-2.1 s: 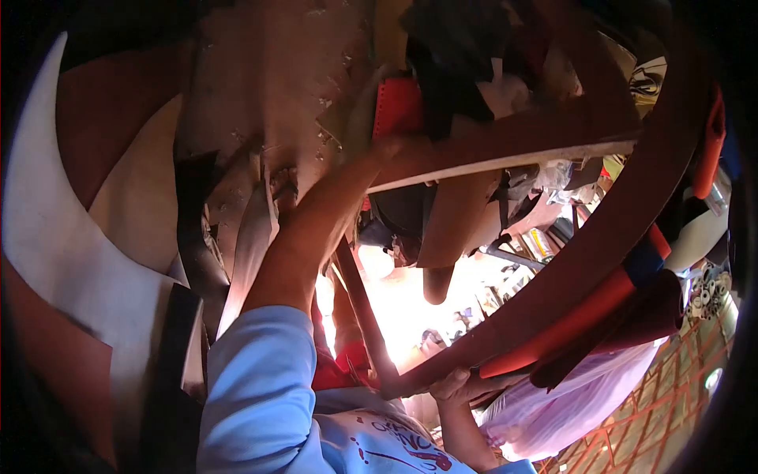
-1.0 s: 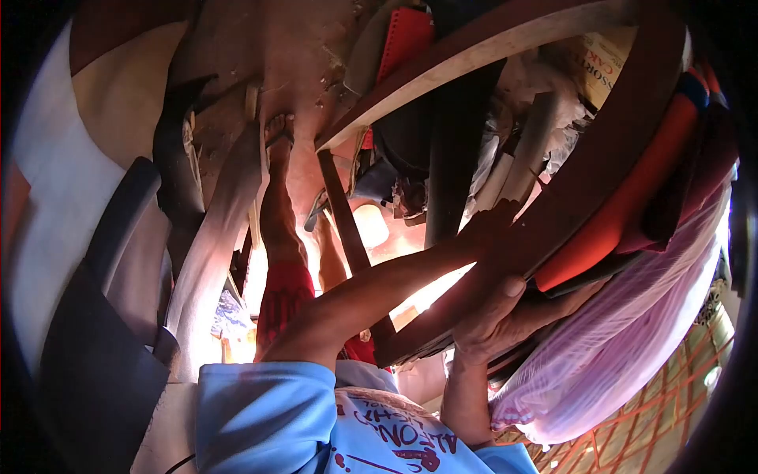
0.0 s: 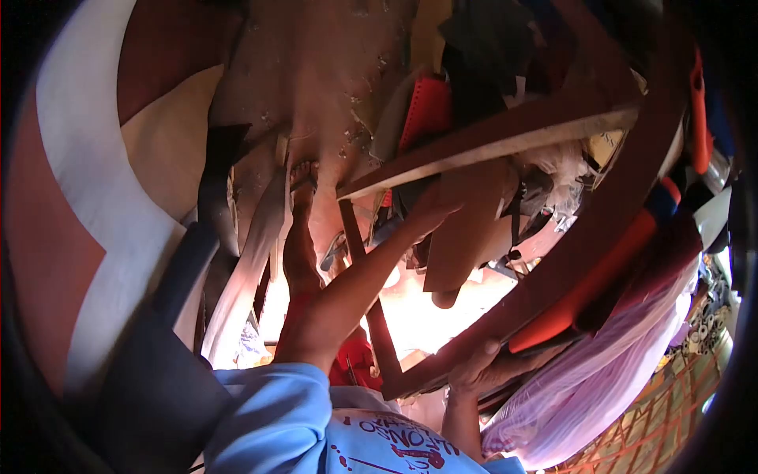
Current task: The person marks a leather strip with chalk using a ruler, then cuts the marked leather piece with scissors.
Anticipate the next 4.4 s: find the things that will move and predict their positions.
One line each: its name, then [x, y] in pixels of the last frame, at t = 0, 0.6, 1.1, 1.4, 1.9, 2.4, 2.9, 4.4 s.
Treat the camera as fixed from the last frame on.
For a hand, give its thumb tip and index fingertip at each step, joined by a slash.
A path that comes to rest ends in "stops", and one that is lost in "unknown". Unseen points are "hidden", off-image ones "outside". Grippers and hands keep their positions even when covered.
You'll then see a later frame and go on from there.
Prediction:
left hand: [458, 203]/[452, 188] [447, 185]/[426, 173] [415, 194]/[392, 184] [411, 194]/[393, 181] [415, 262]/[412, 245] [437, 382]/[435, 356] [442, 377]/[426, 362] unknown
right hand: [497, 342]/[565, 345] [482, 347]/[551, 349] [462, 340]/[534, 333] [481, 342]/[552, 342] [501, 352]/[567, 347] [399, 469]/[399, 466] [422, 429]/[408, 414] [396, 389]/[392, 385]

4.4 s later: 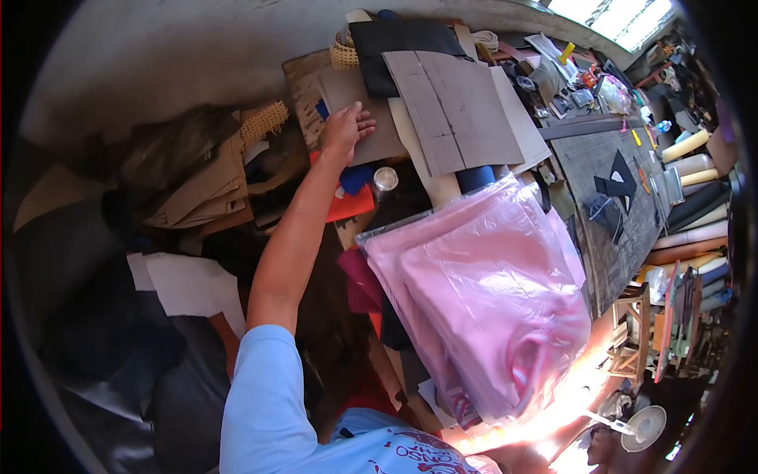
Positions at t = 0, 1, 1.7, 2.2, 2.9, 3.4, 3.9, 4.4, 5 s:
large black leather sheet: [391, 45] [396, 42] [397, 26] outside [645, 360] [672, 399] [683, 316] [632, 264] [629, 256]
left hand: [357, 102]/[363, 108] [369, 57]/[368, 61] [373, 16]/[367, 9] outside unknown
right hand: [461, 439]/[457, 438] [453, 421]/[450, 420] [452, 425]/[449, 423] [446, 448]/[444, 445] [510, 450]/[508, 447] [494, 466]/[488, 466] [553, 417]/[550, 415] [606, 368]/[604, 367] [642, 275]/[641, 266]

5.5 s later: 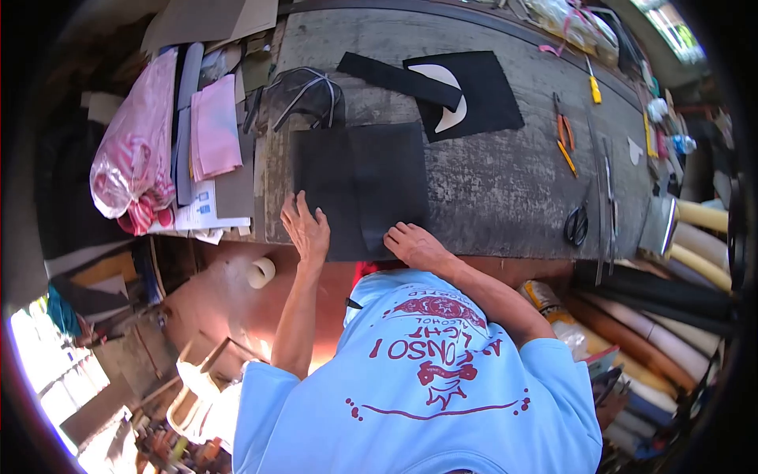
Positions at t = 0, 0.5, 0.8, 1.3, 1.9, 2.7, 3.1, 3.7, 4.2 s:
large black leather sheet: [359, 190] [416, 188] [419, 186] [414, 183] [431, 177] [436, 172] [436, 172] [427, 170] [421, 186]
black fabric panel: [474, 92] [474, 92] [474, 92] [474, 92] [474, 92] [471, 84] [465, 75] [463, 44] [463, 44]
white curved template: [451, 87] [451, 87] [451, 87] [451, 87] [451, 87] [451, 87] [450, 65] [449, 37] [449, 37]
wide black fabric strip: [399, 81] [399, 81] [399, 81] [399, 81] [399, 81] [399, 81] [407, 74] [398, 57] [398, 57]
left hand: [319, 210]/[301, 190] [379, 215]/[357, 200] [435, 206]/[419, 183] [392, 180]/[378, 154] [457, 151]/[458, 127] [422, 69]/[420, 49] [416, 38]/[412, 35] [498, 148]/[503, 126] [496, 149]/[496, 122]
right hand: [397, 249]/[391, 239] [498, 236]/[495, 237] [503, 210]/[506, 216] [507, 204]/[509, 203] [522, 192]/[526, 176] [526, 123]/[531, 113] [506, 69]/[511, 67] [527, 203]/[525, 188] [488, 241]/[494, 211]

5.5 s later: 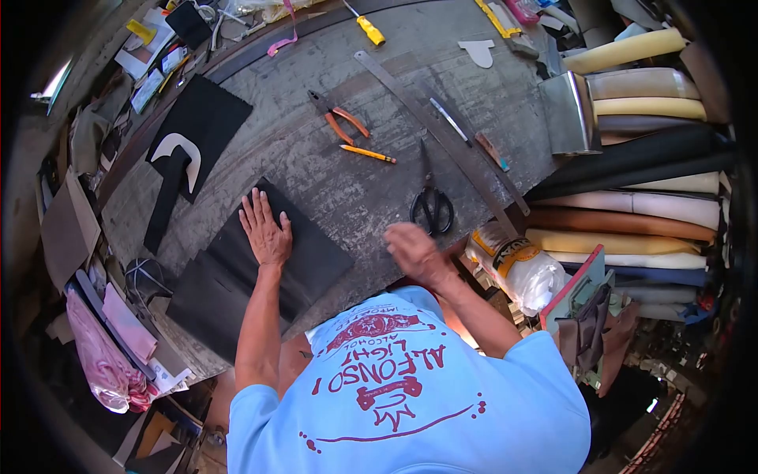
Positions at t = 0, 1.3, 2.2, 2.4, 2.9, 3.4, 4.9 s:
shorter steel ruler: [483, 154] [485, 152] [316, 228] stops
right hand: [395, 248]/[392, 235] [518, 192]/[526, 191] [386, 293]/[390, 289] [381, 294]/[386, 289] [372, 302]/[382, 289] [375, 299]/[378, 282] [375, 297]/[375, 281]

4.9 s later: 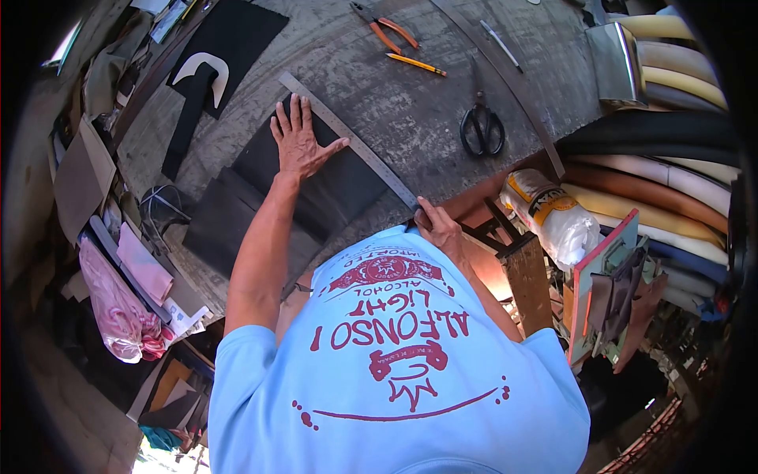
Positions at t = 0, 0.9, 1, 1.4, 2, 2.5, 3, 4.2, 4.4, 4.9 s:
longer steel ruler: [506, 73] [506, 73] [506, 73] [507, 60] [478, 57] [345, 185] [357, 178] [343, 170] stops
small knife with teal end: hidden hidden hidden hidden [539, 203] hidden hidden [351, 126] [350, 128] [376, 128]
right hand: [419, 218]/[421, 199] [420, 216]/[424, 197] [419, 218]/[424, 197] [536, 156]/[543, 146] [531, 194]/[538, 180] [436, 266]/[443, 251] [430, 220]/[430, 209] [358, 144]/[329, 119] [358, 143]/[331, 118] [404, 199]/[411, 185]

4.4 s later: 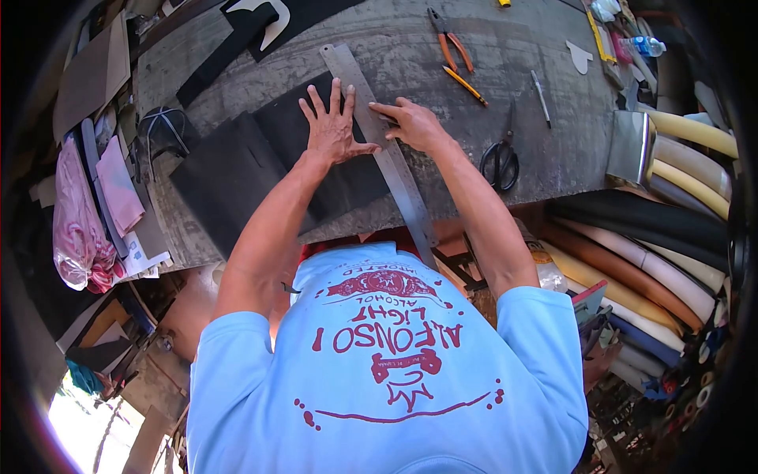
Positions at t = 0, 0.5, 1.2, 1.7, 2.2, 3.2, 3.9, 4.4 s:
shorter steel ruler: [380, 124] [384, 128] [428, 113] stops
longer steel ruler: [377, 156] [377, 154] [376, 148] [367, 132] [365, 129] [371, 137] [372, 142] [504, 106]
small knife with teal end: [388, 120] [416, 128] [463, 145] [345, 60] [339, 60] [348, 74] hidden hidden
left hand: [379, 155]/[346, 89] [381, 161]/[348, 87] [380, 163]/[344, 89] [378, 161]/[344, 89] [378, 160]/[343, 89] [378, 160]/[346, 86] [380, 160]/[343, 89] [357, 87]/[349, 59]
right hand: [389, 137]/[374, 104] [414, 204]/[425, 193] [487, 120]/[472, 121] [358, 67]/[357, 58] [351, 66]/[350, 59] [353, 78]/[352, 71] [432, 229]/[434, 221] [514, 215]/[523, 204]

